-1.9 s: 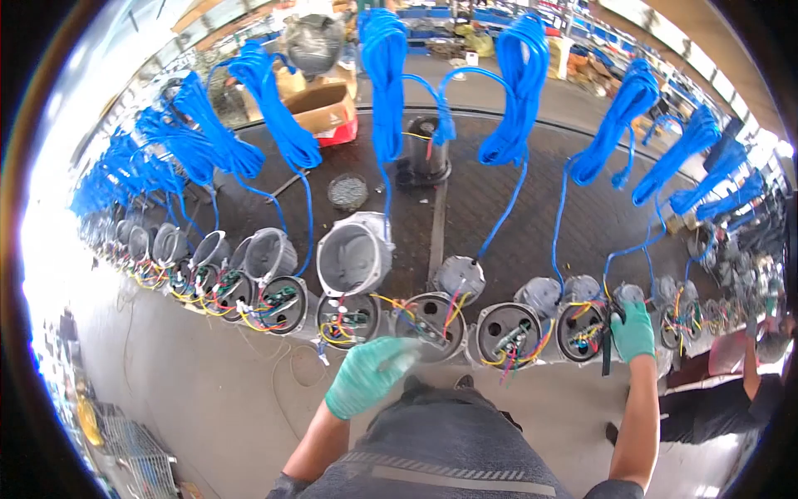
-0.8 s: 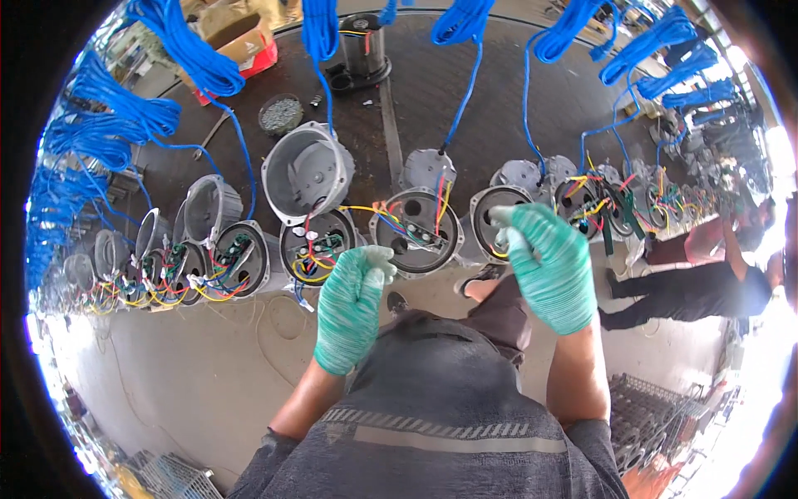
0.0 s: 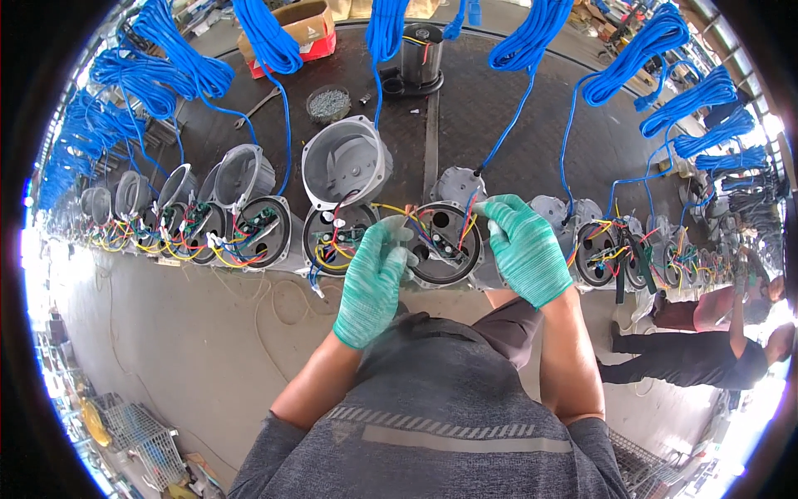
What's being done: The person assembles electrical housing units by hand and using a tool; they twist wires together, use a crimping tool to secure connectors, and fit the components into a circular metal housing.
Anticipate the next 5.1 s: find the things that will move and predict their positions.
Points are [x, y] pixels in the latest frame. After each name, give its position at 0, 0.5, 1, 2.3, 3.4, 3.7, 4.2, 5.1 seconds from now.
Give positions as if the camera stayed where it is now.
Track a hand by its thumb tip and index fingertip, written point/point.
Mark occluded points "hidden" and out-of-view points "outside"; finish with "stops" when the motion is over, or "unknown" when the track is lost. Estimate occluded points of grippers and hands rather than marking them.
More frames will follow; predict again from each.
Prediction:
yellow wire pair: [394, 211] [397, 212] [413, 227] [455, 273] [450, 275] [454, 270] [451, 266] [457, 250]
left hand: [400, 253]/[400, 221] [402, 243]/[397, 216] [401, 232]/[406, 217] [452, 271]/[457, 259] [445, 252]/[451, 244] [444, 256]/[450, 245] [449, 264]/[455, 252] [453, 269]/[458, 253]
right hand: [496, 225]/[481, 208] [519, 200]/[508, 188] [497, 224]/[497, 216] [466, 294]/[471, 287] [484, 293]/[502, 279] [465, 289]/[469, 278] [469, 296]/[469, 284] [468, 277]/[473, 263]

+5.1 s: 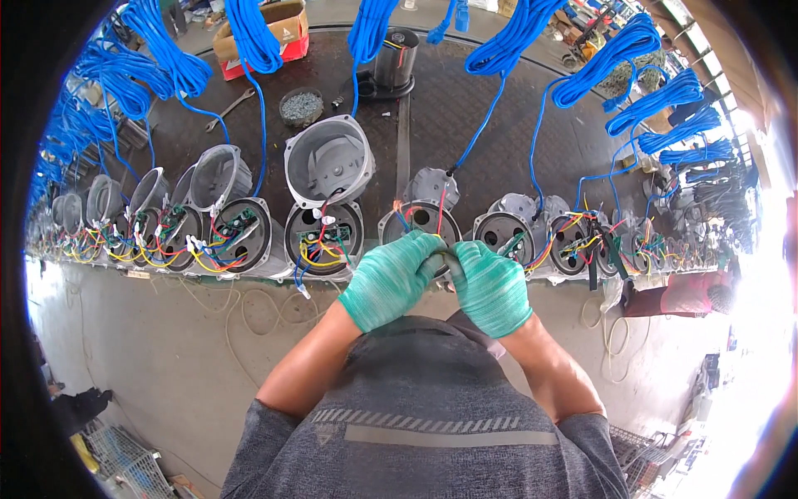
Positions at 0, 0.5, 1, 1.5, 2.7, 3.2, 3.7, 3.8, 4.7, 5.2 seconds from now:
clear plastic bag of connectors: hidden hidden hidden hidden [309, 138] [309, 138] [313, 144] [329, 139] [412, 142] [415, 153]
left hand: [437, 263]/[440, 248] [426, 265]/[434, 249] [425, 263]/[431, 248] [424, 262]/[430, 246] [433, 282]/[436, 259] [441, 284]/[437, 267] [441, 290]/[438, 264] [439, 283]/[436, 267] [436, 278]/[433, 266] [438, 272]/[436, 259]
right hand: [450, 271]/[455, 257] [445, 256]/[437, 268] [445, 265]/[446, 256] [448, 265]/[442, 254] [448, 166]/[440, 160] [345, 140]/[322, 136] [352, 154]/[346, 149] [368, 149]/[368, 146] [416, 163]/[380, 162] [430, 161]/[426, 158]

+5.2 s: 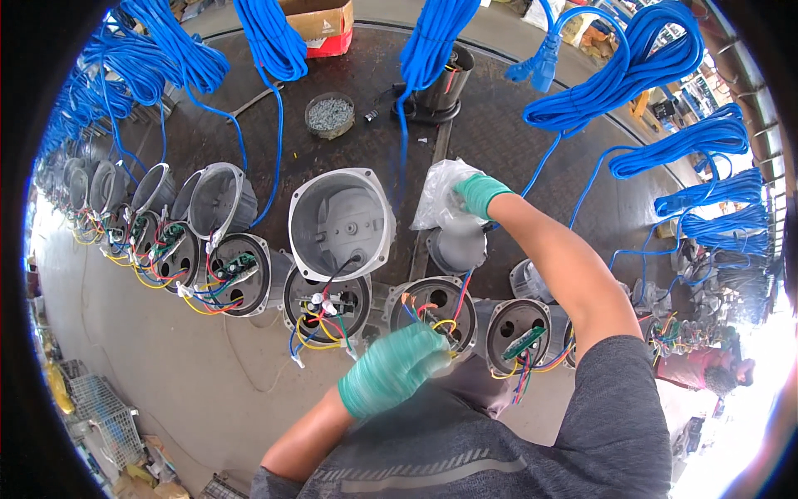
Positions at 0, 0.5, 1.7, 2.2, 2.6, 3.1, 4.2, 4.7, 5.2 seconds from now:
crimping pliers with dark green handles: [618, 340] [618, 340] [618, 340] [618, 340] [612, 336] [597, 424] [456, 369] [589, 401] [614, 338]
yellow wire pair: [446, 328] [446, 333] [452, 356] [473, 362] [479, 365] [464, 361] [454, 361] [472, 366] [466, 365]
left hand: [444, 361]/[444, 348] [443, 358]/[442, 344] [439, 344]/[439, 329] [433, 353]/[441, 341] [432, 352]/[438, 342] [439, 351]/[445, 339] [440, 354]/[446, 338] [429, 354]/[435, 349] [427, 351]/[427, 348]
right hand: [461, 203]/[458, 197] [455, 202]/[452, 195] [457, 347]/[459, 333] [549, 356]/[559, 338] [619, 348]/[631, 332] [565, 450]/[566, 436] [453, 397]/[467, 358] [566, 425]/[595, 371] [605, 344]/[612, 328]

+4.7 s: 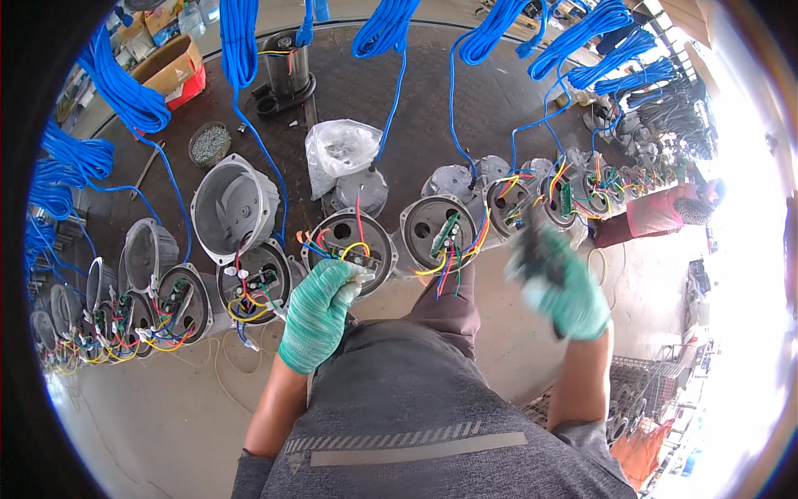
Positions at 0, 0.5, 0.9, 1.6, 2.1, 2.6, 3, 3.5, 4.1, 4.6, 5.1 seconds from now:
crimping pliers with dark green handles: [539, 256] [553, 204] [549, 200] [545, 201] [548, 203] [542, 207] stops
blue wire pair: [315, 251] [315, 251] [315, 251] [315, 251] [315, 251] [315, 254] [320, 253] [371, 236] [368, 272] [358, 268] [364, 266]
left hand: [357, 285]/[358, 277] [353, 283]/[352, 280] [348, 285]/[350, 278] [349, 298]/[341, 282] [340, 288]/[333, 280] [327, 285]/[324, 268] [330, 259]/[322, 241] [356, 274]/[356, 259] [361, 271]/[365, 253] [358, 275]/[362, 262] [369, 284]/[364, 263]
right hand: [527, 289]/[528, 226] [546, 213]/[546, 196] [553, 200]/[548, 179] [554, 198]/[547, 181] [549, 196]/[546, 174] [447, 226]/[433, 205] [389, 195]/[370, 171] [404, 213]/[413, 207] [387, 283]/[393, 272] [391, 270]/[378, 260] [376, 275]/[382, 267]

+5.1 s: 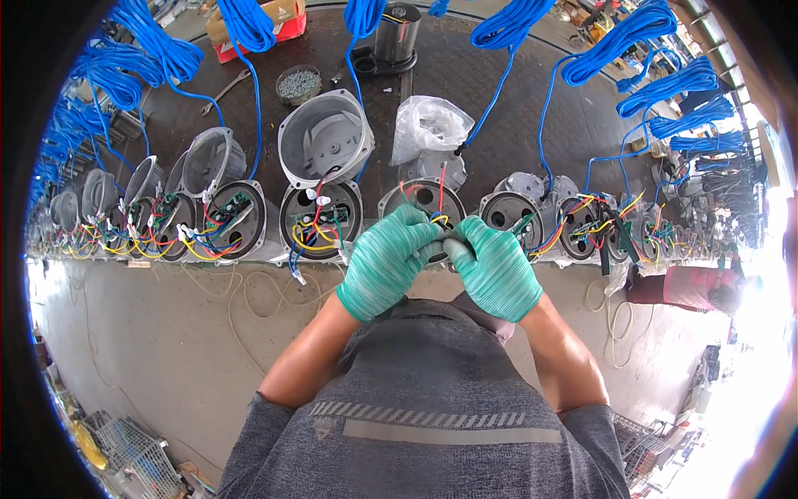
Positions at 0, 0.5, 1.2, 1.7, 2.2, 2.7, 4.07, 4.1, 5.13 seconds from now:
blue wire pair: [446, 231] [447, 226] [446, 226] [447, 228] [441, 224] [441, 225] [444, 220] [445, 220] [437, 217]
left hand: [438, 253]/[441, 231] [433, 245]/[438, 228] [434, 243]/[440, 226] [437, 242]/[442, 226] [438, 240]/[439, 224] [443, 241]/[441, 225] [441, 230]/[438, 219] [441, 231]/[438, 219] [429, 238]/[434, 225]
right hand: [449, 246]/[456, 241] [472, 241]/[455, 220] [473, 239]/[460, 208] [455, 233]/[454, 268] [460, 246]/[454, 235] [456, 119]/[449, 114] [465, 217]/[463, 207] [461, 220]/[459, 210] [610, 246]/[625, 215]

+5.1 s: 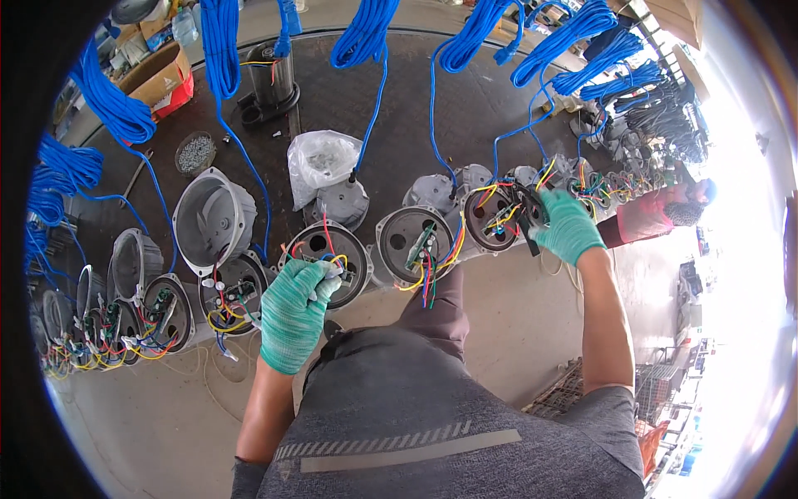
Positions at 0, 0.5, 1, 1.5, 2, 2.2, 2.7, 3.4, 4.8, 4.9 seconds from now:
crimping pliers with dark green handles: [530, 215] [527, 209] [419, 313] [376, 300] [373, 302] [471, 290] [527, 211] hidden [501, 238] [501, 238]
yellow wire pair: [340, 259] [340, 259] [340, 259] [340, 259] [340, 259] [340, 259] [340, 259] [333, 267] [313, 280] [313, 280]
blue wire pair: [329, 264] [329, 264] [332, 266] [330, 262] [330, 266] [322, 270] [324, 268] [323, 277] [327, 283] [327, 283]
left hand: [332, 284]/[331, 271] [333, 283]/[332, 270] [338, 277]/[335, 263] [337, 284]/[336, 264] [332, 281]/[334, 265] [325, 282]/[327, 269] [327, 287]/[328, 272] [336, 300]/[333, 283] [338, 321]/[331, 299] [336, 322]/[330, 300]
right hand: [532, 224]/[540, 187] [535, 228]/[536, 183] [412, 347]/[407, 280] [381, 339]/[374, 281] [378, 337]/[365, 281] [457, 332]/[438, 257] [518, 222]/[527, 192] [456, 207]/[441, 184] [341, 255]/[348, 253] [343, 261]/[349, 258]

